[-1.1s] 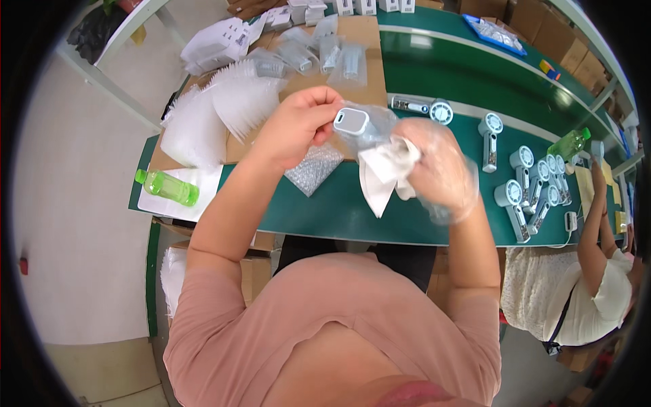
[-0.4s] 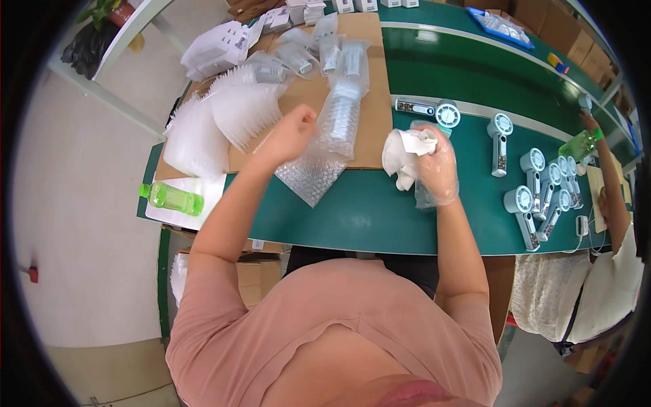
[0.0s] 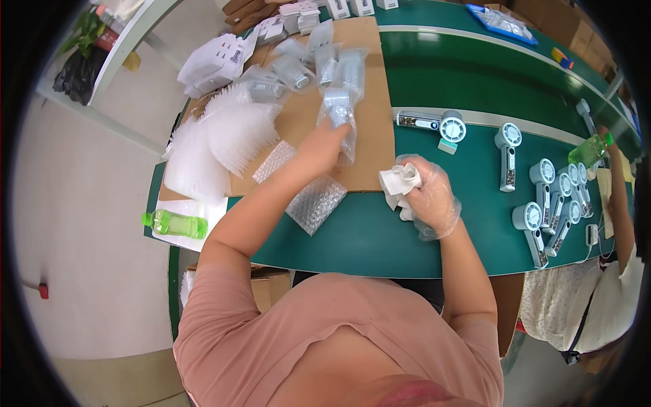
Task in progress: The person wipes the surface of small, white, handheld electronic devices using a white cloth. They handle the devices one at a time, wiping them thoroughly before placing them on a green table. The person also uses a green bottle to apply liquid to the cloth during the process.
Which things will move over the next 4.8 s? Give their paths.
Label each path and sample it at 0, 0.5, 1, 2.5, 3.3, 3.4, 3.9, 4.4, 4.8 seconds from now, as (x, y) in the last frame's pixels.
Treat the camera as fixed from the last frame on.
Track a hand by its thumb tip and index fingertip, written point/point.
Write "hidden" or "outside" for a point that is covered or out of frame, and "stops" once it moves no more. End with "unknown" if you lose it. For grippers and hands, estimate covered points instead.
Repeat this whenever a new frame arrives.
handheld fan in bubble wrap: (338, 118) (353, 71) stops
white wiping cloth: (400, 187) (402, 180) (387, 195) (425, 165) (479, 229) (465, 229) (447, 205) (441, 204) (447, 207)
empty bubble wrap pouch: (303, 190) (303, 190) (303, 190) (203, 196) (299, 143) stops
left hand: (338, 151)/(348, 128) (355, 93)/(361, 74) (330, 145)/(325, 122) (193, 201)/(194, 198) (296, 181)/(292, 150) (302, 192)/(294, 160) (312, 191)/(304, 164) (337, 184)/(339, 158) (392, 205)/(403, 183)
right hand: (400, 180)/(400, 167) (401, 177)/(403, 164) (405, 169)/(418, 146) (442, 146)/(432, 141) (491, 220)/(484, 209) (477, 218)/(473, 207) (452, 186)/(448, 179) (444, 187)/(442, 177) (477, 171)/(489, 156)

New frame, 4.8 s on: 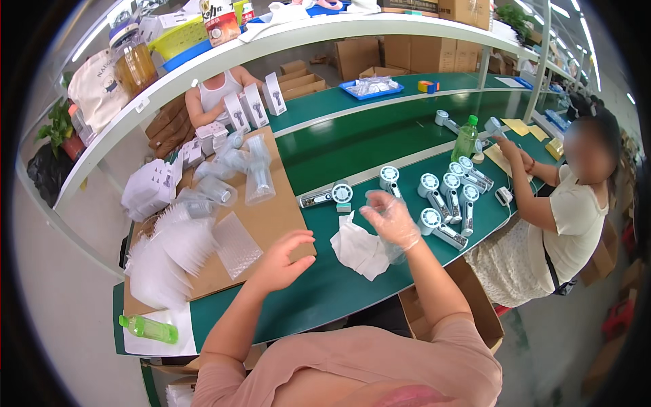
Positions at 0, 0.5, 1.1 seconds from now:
left hand: (311, 259)/(312, 241) (319, 253)/(328, 249) (320, 253)/(329, 251)
right hand: (365, 211)/(370, 196) (360, 16)/(368, 15) (322, 4)/outside

